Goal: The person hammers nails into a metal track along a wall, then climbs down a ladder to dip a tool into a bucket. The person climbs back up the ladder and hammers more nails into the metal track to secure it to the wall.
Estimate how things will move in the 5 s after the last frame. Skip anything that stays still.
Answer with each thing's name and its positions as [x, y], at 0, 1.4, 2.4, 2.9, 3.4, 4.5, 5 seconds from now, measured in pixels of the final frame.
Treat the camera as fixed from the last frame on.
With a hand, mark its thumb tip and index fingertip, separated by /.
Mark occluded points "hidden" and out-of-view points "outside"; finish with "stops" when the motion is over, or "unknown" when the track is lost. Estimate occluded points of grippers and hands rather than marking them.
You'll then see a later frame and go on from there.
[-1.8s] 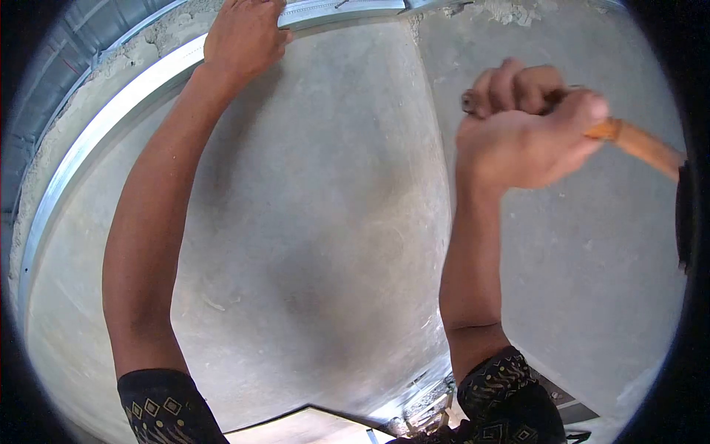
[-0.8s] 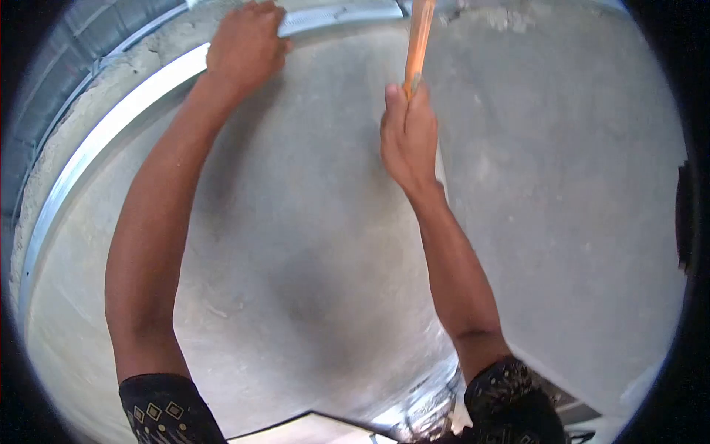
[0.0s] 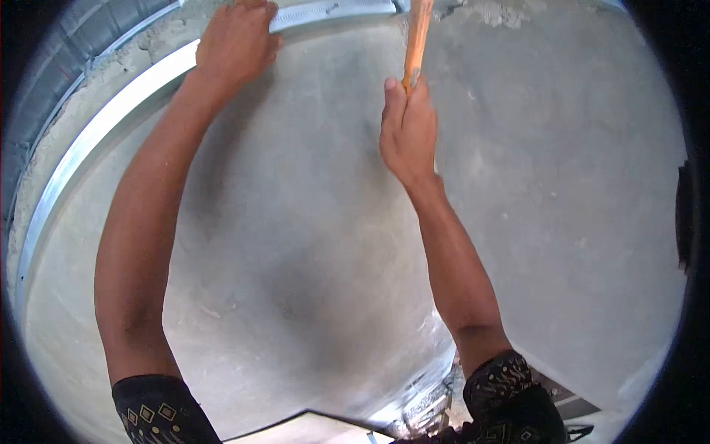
claw hammer with wooden handle: [416, 50] [424, 55] [559, 43] [395, 52] [388, 58] [407, 40] [527, 57]
left hand: [274, 30]/[269, 9] [269, 37]/[258, 22] [273, 35]/[262, 20] [276, 35]/[265, 21] stops
right hand: [387, 81]/[395, 89] [382, 77]/[387, 89] [498, 52]/[469, 75] [375, 83]/[382, 93] [375, 85]/[384, 98] [395, 64]/[396, 89] [426, 64]/[415, 78]

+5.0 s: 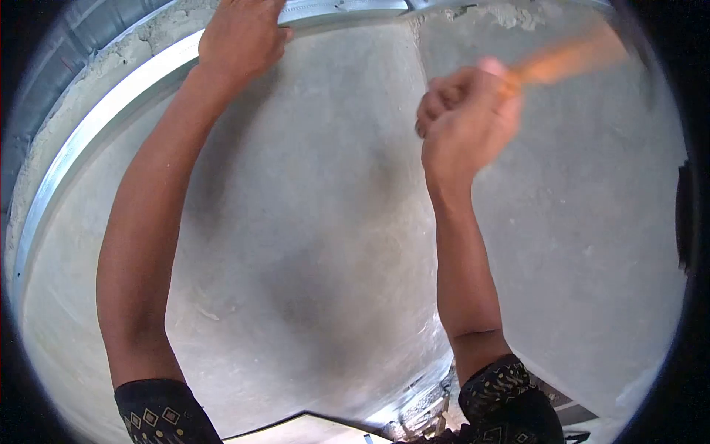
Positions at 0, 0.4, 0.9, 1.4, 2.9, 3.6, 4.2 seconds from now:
claw hammer with wooden handle: [544, 67] [593, 102] [390, 58] [410, 61] [466, 327] [425, 398] [387, 430]
left hand: [285, 33]/[274, 14] [282, 30]/[271, 11] [282, 29]/[271, 12] [284, 29]/[274, 11] [349, 11]/outside [322, 389]/[312, 376] outside/[322, 439]
right hand: [440, 69]/[427, 82] [465, 54]/[453, 82] [396, 88]/[397, 97] [402, 84]/[406, 104] [454, 347]/[454, 353] [424, 417]/[437, 413] outside/[410, 440]

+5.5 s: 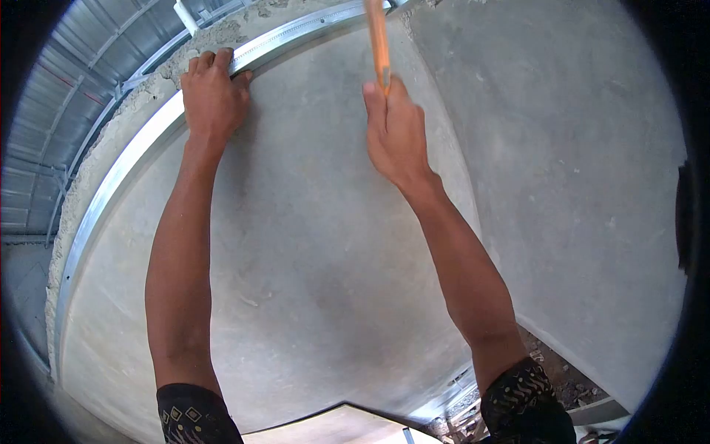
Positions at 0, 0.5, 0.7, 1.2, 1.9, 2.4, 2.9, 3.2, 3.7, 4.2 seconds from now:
claw hammer with wooden handle: [382, 55] [403, 36] [360, 64] [386, 86] [388, 381] [390, 412] [157, 333] [75, 296] [54, 305] [56, 285]
left hand: [242, 69]/[230, 51] [243, 70]/[231, 50] [244, 70]/[231, 49] [229, 83]/[217, 60] [108, 224]/[85, 202] [79, 285]/[67, 274] stops
right hand: [370, 87]/[376, 102] [374, 63]/[376, 74] [357, 85]/[366, 99] [374, 134]/[372, 143] [389, 399]/[400, 402] [389, 428]/[398, 428] [166, 359]/[181, 354] [83, 313]/[93, 302] [66, 320]/[72, 308] [75, 304]/[82, 293]

